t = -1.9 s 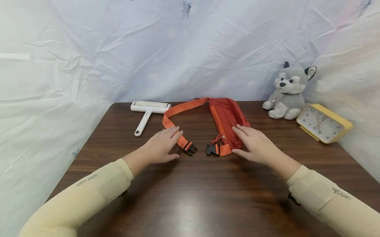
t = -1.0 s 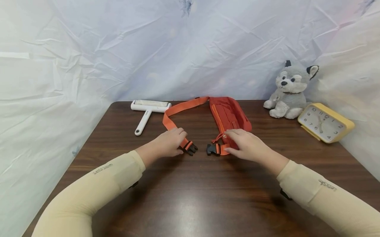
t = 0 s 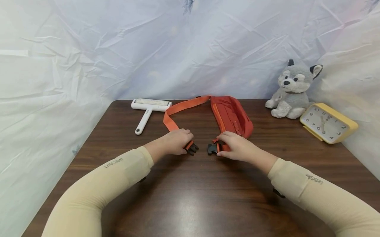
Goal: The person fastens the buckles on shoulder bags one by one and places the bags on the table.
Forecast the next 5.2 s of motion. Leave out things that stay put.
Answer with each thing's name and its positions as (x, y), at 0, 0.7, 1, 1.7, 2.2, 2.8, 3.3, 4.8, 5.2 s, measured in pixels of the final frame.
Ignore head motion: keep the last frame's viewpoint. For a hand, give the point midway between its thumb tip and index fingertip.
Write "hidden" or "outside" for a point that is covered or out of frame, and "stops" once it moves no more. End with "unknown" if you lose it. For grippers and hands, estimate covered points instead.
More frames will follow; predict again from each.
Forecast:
left hand: (190, 147) (191, 148) (191, 148) (192, 149) (192, 149) (193, 147) (194, 146) (200, 141) (201, 141)

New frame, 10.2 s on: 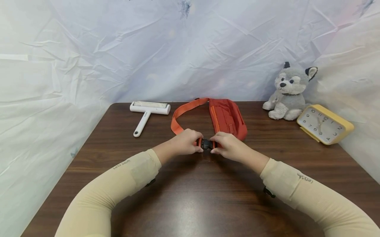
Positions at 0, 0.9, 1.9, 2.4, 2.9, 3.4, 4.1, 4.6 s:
left hand: (204, 146) (205, 146) (205, 147) (205, 148) (204, 150) (204, 153) stops

